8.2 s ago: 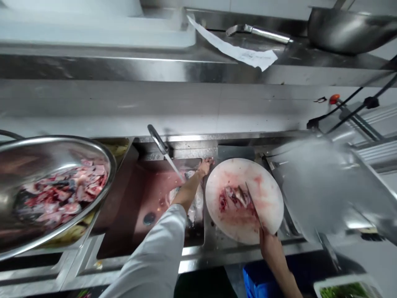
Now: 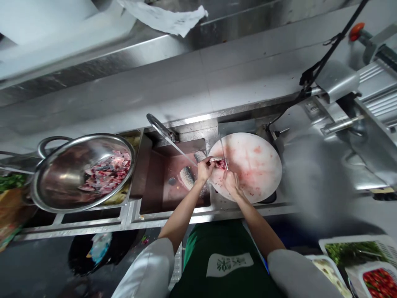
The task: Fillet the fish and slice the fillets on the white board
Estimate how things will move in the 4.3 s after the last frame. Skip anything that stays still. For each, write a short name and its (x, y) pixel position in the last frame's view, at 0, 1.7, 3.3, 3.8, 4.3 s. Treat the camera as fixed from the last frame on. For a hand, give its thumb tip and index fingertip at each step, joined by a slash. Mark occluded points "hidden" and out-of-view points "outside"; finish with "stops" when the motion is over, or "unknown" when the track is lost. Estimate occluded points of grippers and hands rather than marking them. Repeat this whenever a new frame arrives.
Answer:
steel cleaver: (224, 156) hidden (244, 166) (225, 161) hidden
larger fish head section: (218, 163) (214, 159) (222, 170) (221, 174) (219, 175)
left hand: (214, 161)/(214, 160) (208, 160)/(207, 160) (220, 180)/(221, 171) (218, 178)/(217, 170) (215, 176)/(217, 172)

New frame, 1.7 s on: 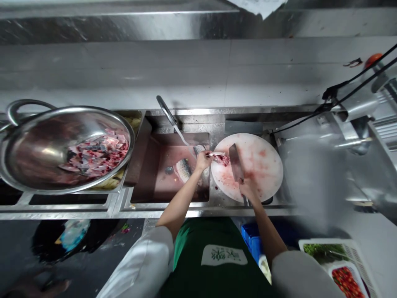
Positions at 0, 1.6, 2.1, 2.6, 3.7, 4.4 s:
steel cleaver: hidden (248, 169) (231, 162) hidden (229, 158) (227, 158)
larger fish head section: (220, 158) (228, 171) (227, 174) (224, 175) (224, 172) (225, 169)
left hand: (215, 158)/(213, 158) (223, 180)/(225, 171) (222, 177)/(222, 169) (219, 175)/(221, 172) (223, 171)/(222, 170) (221, 168)/(221, 165)

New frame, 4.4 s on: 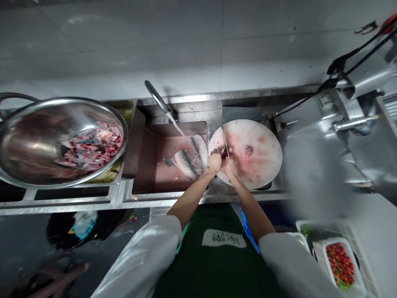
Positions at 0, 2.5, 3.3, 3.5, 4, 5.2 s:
steel cleaver: (226, 142) (244, 145) (230, 131) (236, 106) (230, 137) (226, 141)
larger fish head section: (223, 153) (229, 163) stops
smaller fish head section: (249, 151) (249, 151) (249, 151) (229, 119) (217, 136) (217, 136)
right hand: (225, 157)/(224, 161) (251, 161)/(249, 165) (237, 143)/(237, 150) (242, 131)/(240, 138) (234, 149)/(236, 155) (242, 156)/(242, 155)

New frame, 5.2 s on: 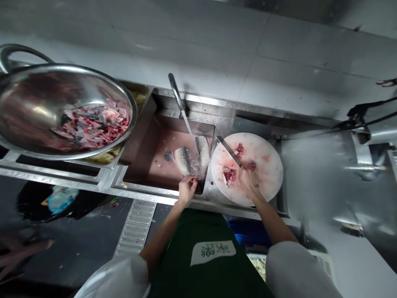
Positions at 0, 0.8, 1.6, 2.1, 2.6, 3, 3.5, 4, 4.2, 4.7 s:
steel cleaver: (231, 153) (247, 151) (247, 135) (245, 146) (248, 157) (250, 167) (248, 163) (268, 180) (271, 184) (265, 131)
smaller fish head section: (239, 150) (236, 157) (233, 156) (230, 162) (227, 159) (227, 159) (227, 159) (227, 157) (237, 160) (236, 165)
red fish gill scraps: hidden hidden hidden hidden (247, 152) (190, 165) hidden hidden hidden hidden
left hand: (195, 180)/(198, 179) (227, 160)/(229, 161) (222, 158)/(223, 160) (231, 165)/(231, 163) (250, 160)/(250, 158) (197, 167)/(192, 165) unknown
right hand: (243, 172)/(243, 171) (246, 163)/(244, 169) (248, 155)/(244, 159) (244, 158)/(245, 164) unknown

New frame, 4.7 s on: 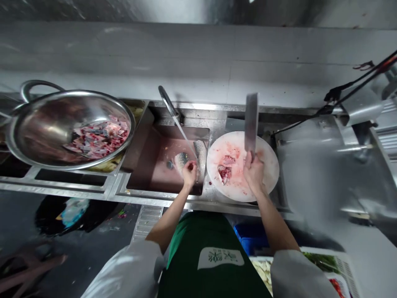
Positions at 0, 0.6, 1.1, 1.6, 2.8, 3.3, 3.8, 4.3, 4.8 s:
steel cleaver: (251, 125) (256, 147) (273, 170) (256, 167) (230, 171) (230, 173) (230, 176) (229, 178) (230, 164)
larger fish head section: (225, 174) (225, 174) (225, 174) (225, 174) (225, 174) (225, 174) (225, 174) (220, 167) (220, 168)
smaller fish head section: (229, 161) (224, 158) (248, 162) (224, 156) hidden hidden hidden hidden hidden
left hand: (197, 163)/(196, 163) (227, 167)/(229, 160) (248, 170)/(252, 165) (227, 162)/(227, 159) (58, 131)/(35, 136) (100, 214)/(103, 214) (148, 209)/(151, 207) (220, 169)/(217, 170) (220, 172)/(219, 171)
right hand: (246, 157)/(243, 160) (253, 163)/(252, 171) (266, 182)/(263, 191) (258, 184)/(257, 193) (226, 189)/(225, 189) unknown

